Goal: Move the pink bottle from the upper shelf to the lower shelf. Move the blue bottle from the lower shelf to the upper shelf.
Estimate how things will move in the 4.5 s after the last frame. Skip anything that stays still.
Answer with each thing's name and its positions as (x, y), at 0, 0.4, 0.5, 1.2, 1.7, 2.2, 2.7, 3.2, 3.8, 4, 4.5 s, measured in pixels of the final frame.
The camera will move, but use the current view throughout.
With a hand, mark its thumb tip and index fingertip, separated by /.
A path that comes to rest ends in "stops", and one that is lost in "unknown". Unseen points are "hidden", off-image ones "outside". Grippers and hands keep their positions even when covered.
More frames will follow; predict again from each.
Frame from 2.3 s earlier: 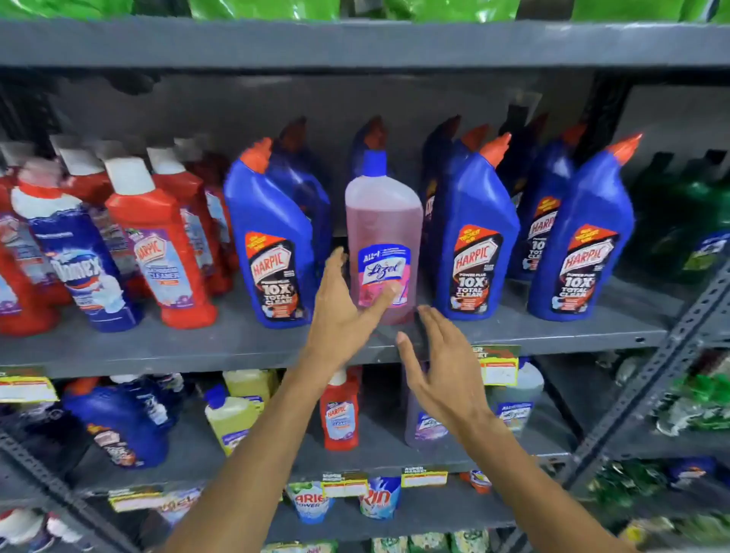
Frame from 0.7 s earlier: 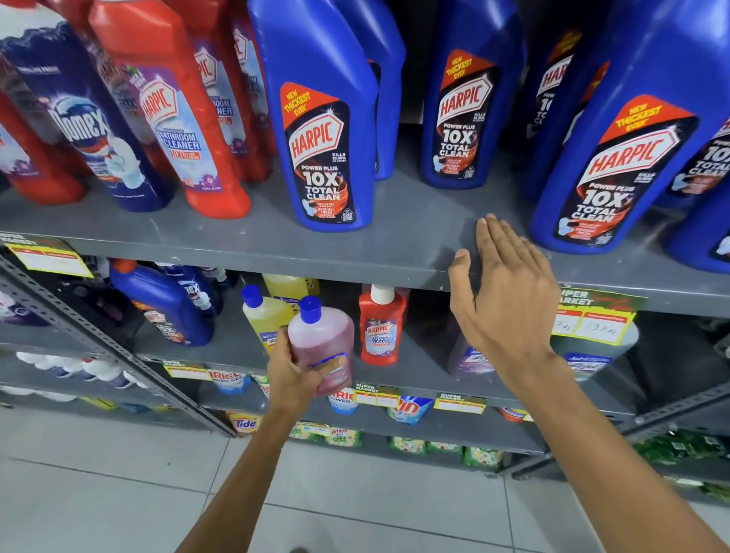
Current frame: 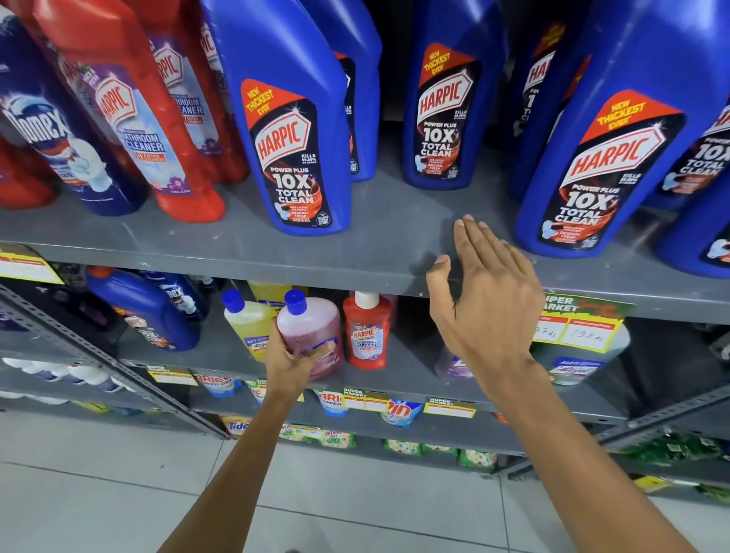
blue Harpic bottle with orange cap: (144, 309) (144, 309) (144, 309) (144, 309) (144, 309) (137, 305) (145, 308) (113, 348) (273, 237) (398, 121) (442, 108)
left hand: (331, 352)/(294, 317) (331, 346)/(295, 311) (331, 346)/(295, 310) (327, 383)/(300, 347) (183, 410)/(179, 404) (152, 335)/(138, 306) (154, 334)/(147, 304) (145, 382)/(135, 358) (318, 329)/(278, 232) (421, 226)/(376, 130) (458, 165)/(419, 101)
right hand: (453, 253)/(473, 224) (452, 254)/(472, 224) (452, 254)/(472, 224) (451, 256)/(467, 227) (199, 382)/(206, 337) (199, 356)/(216, 333) (202, 353)/(219, 330) (202, 374)/(210, 342) (486, 290)/(490, 251) (490, 262)/(494, 234) (481, 261)/(485, 237)

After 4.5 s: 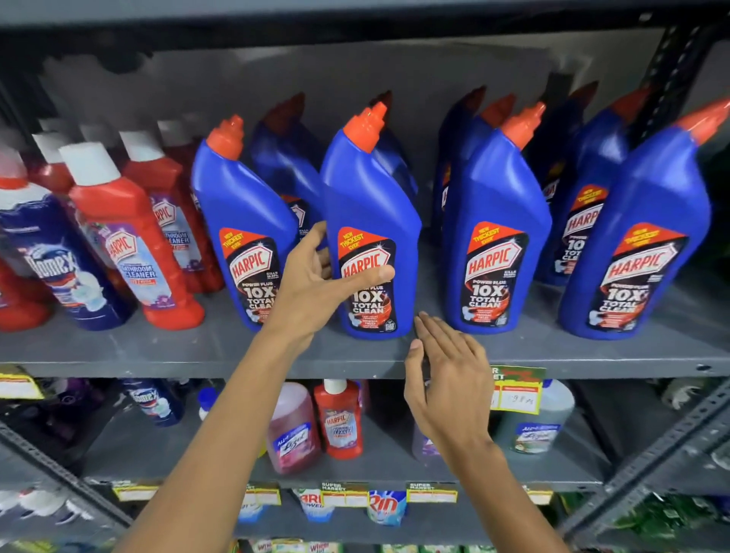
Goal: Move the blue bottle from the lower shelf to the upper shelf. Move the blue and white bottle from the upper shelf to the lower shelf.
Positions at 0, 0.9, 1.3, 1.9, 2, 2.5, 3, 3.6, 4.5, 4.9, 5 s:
blue Harpic bottle with orange cap: (370, 234) (371, 233) (379, 232) (390, 299) stops
blue and white Domex bottle: (51, 251) (51, 251) (51, 251) (51, 251) (51, 251) (61, 241) outside (105, 436) (125, 420) stops
left hand: (384, 273)/(354, 229) (379, 273)/(356, 234) (392, 283)/(360, 238) (57, 328)/(48, 326) (35, 304)/(14, 293) (83, 277)/(61, 245) outside (108, 463)/(112, 429) (119, 448)/(126, 416) (116, 464)/(118, 420) (114, 466)/(100, 448)
right hand: (420, 342)/(423, 321) (423, 343)/(424, 321) (422, 345)/(425, 323) (163, 372)/(179, 330) (108, 365)/(132, 323) (102, 346)/(125, 324) (106, 344)/(130, 321) (105, 343)/(126, 320) (102, 343)/(124, 321) (99, 344)/(119, 322) (96, 354)/(112, 328)

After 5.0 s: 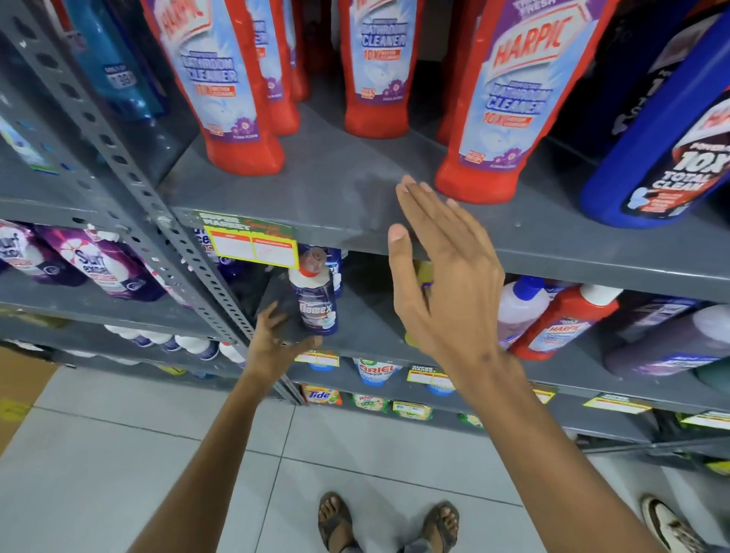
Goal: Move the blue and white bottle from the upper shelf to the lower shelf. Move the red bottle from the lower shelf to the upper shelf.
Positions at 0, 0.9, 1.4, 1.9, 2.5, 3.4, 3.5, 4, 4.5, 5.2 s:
red Harpic bottle with white cap: (565, 323) (565, 323) (555, 320) (569, 344) (362, 198) (335, 40) (337, 41) (338, 39) (344, 45) (354, 45)
left hand: (321, 339)/(287, 316) (580, 359)/(537, 331) (561, 350)/(530, 327) (567, 376)/(552, 347) (386, 294)/(412, 250) (339, 128)/(323, 53) (339, 130)/(323, 56) (342, 124)/(324, 51) (348, 127)/(328, 56) (360, 132)/(342, 67)
right hand: (409, 227)/(413, 191) (575, 383)/(585, 358) (561, 378)/(572, 351) (581, 384)/(584, 356) (513, 321)/(517, 265) (402, 215)/(408, 187) (402, 215)/(408, 187) (401, 217)/(408, 189) stops

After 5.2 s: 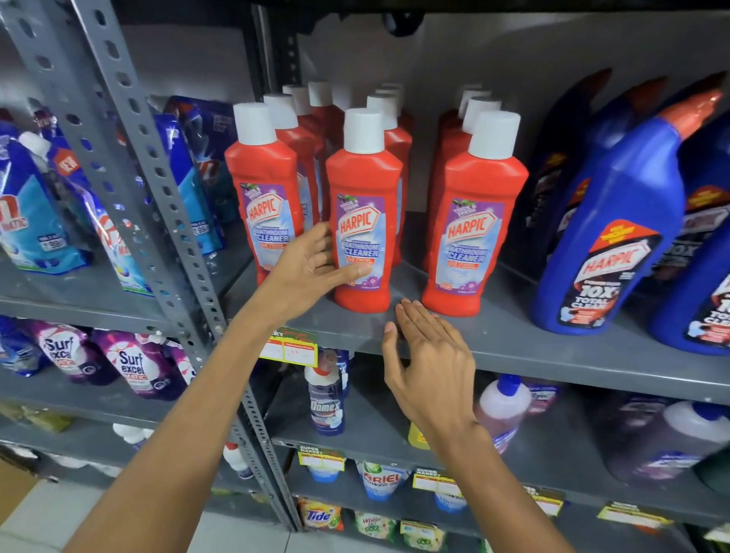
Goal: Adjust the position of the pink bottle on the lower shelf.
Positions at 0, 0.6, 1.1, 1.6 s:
pink Lizol bottle with blue cap: (501, 414) (501, 414) (504, 418) (538, 432)
red Harpic bottle with white cap: (364, 219) (348, 248) stops
left hand: (368, 272)/(356, 232) (538, 485)/(509, 462) (512, 442)/(472, 418) (534, 458)/(509, 416)
right hand: (396, 328)/(406, 306) outside outside outside

